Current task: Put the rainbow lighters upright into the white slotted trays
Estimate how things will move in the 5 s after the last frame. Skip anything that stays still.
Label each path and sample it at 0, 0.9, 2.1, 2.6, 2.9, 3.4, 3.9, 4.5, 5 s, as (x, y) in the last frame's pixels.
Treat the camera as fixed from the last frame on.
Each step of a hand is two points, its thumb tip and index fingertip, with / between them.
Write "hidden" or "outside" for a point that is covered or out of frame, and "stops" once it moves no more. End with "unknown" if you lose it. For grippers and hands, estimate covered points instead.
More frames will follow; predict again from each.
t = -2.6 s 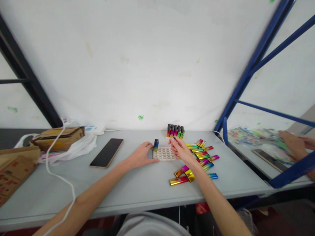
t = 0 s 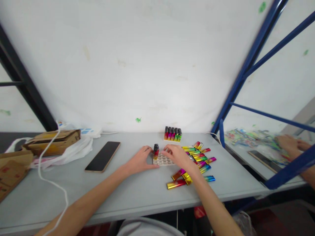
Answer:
silver and gold lighter: hidden (183, 148) (171, 146) (171, 147) (167, 147) (157, 156) (155, 156) stops
magenta and gold lighter: (179, 174) (179, 174) (179, 174) (179, 174) (179, 174) (179, 174) (179, 174) (179, 174) (175, 167)
right hand: (162, 152)/(164, 152) (185, 150)/(184, 148) (167, 139)/(170, 148) (165, 144)/(170, 153) (162, 146)/(165, 152) (158, 149)/(161, 155) (159, 153)/(160, 155) (178, 166)/(178, 165) (180, 168)/(174, 163)

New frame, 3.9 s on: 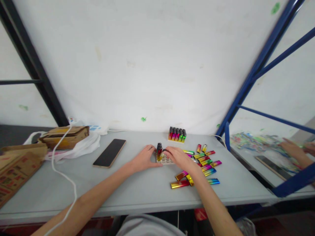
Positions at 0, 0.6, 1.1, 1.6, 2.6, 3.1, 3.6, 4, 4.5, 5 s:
magenta and gold lighter: (182, 175) (182, 175) (179, 167) (180, 163) (180, 145) (180, 147) (172, 150) (170, 153) (161, 156) (159, 158)
right hand: (164, 153)/(164, 155) (182, 166)/(182, 166) (184, 169)/(178, 164) (183, 163)/(183, 162) (175, 141)/(178, 151) (174, 143)/(178, 153) (167, 148)/(169, 153) (165, 148)/(171, 157) (157, 156)/(162, 159) (177, 174)/(177, 170)

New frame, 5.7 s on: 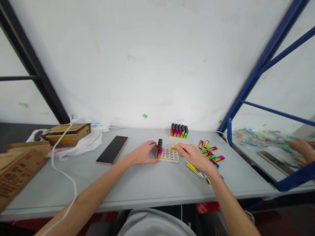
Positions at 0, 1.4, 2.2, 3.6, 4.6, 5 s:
red and gold lighter: (176, 149) (175, 148) hidden (168, 146) stops
green and gold lighter: hidden (191, 146) (191, 146) (189, 146) (181, 142) (181, 144)
left hand: (158, 161)/(161, 149) (165, 165)/(165, 149) stops
right hand: (177, 148)/(177, 155) (173, 140)/(175, 152) unknown

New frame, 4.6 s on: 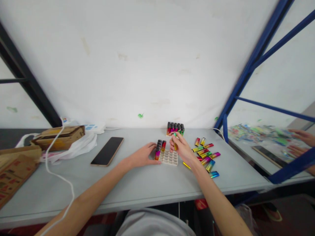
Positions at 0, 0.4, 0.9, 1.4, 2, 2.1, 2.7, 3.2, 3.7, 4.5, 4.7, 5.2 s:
green and gold lighter: (175, 141) (176, 143) (175, 143) (174, 141) (165, 147) stops
magenta and gold lighter: hidden hidden hidden hidden hidden hidden (189, 148) (182, 146) (182, 140) (177, 139) (174, 143) (174, 144)
right hand: (171, 135)/(170, 137) (169, 140)/(174, 149) (169, 140)/(173, 148) (168, 138)/(167, 141) (163, 146)/(162, 144) (163, 146)/(162, 144) (163, 150)/(164, 148) (183, 145)/(181, 144) (184, 142)/(182, 141) (175, 132)/(174, 137) (173, 134)/(173, 146) (174, 137)/(174, 147)

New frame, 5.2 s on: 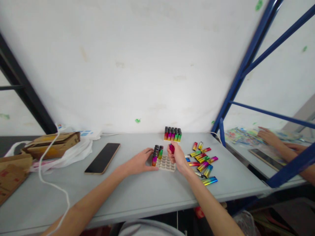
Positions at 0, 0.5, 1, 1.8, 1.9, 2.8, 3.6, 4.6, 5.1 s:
magenta and gold lighter: (172, 149) (170, 146) (161, 157) stops
silver and gold lighter: hidden hidden hidden (182, 157) (182, 157) (180, 153) (175, 144) (172, 146) (172, 145)
right hand: (171, 142)/(171, 152) (171, 138)/(164, 141) (159, 153)/(163, 153) (182, 143)/(181, 144) (184, 142)/(183, 144) (184, 154)/(184, 154) (178, 137)/(176, 137) (167, 144)/(172, 153) (167, 143)/(171, 151)

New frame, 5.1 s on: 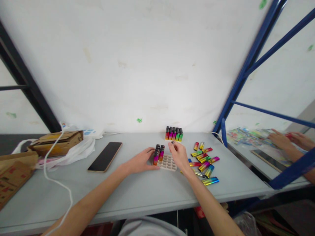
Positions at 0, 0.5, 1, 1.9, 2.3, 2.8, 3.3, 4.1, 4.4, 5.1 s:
silver and gold lighter: (174, 145) (166, 157) (161, 158) stops
silver and gold lighter: (188, 174) (188, 174) (188, 174) (188, 174) (188, 174) (188, 174) (188, 174) (185, 162) (184, 161) (184, 147)
right hand: (168, 142)/(172, 151) (161, 152)/(167, 158) (161, 156)/(163, 159) (161, 159)/(164, 160) (181, 151)/(179, 154) (193, 154)/(192, 158) (205, 179)/(202, 174) (189, 163)/(184, 160) (189, 165)/(185, 161) (188, 147)/(187, 148)

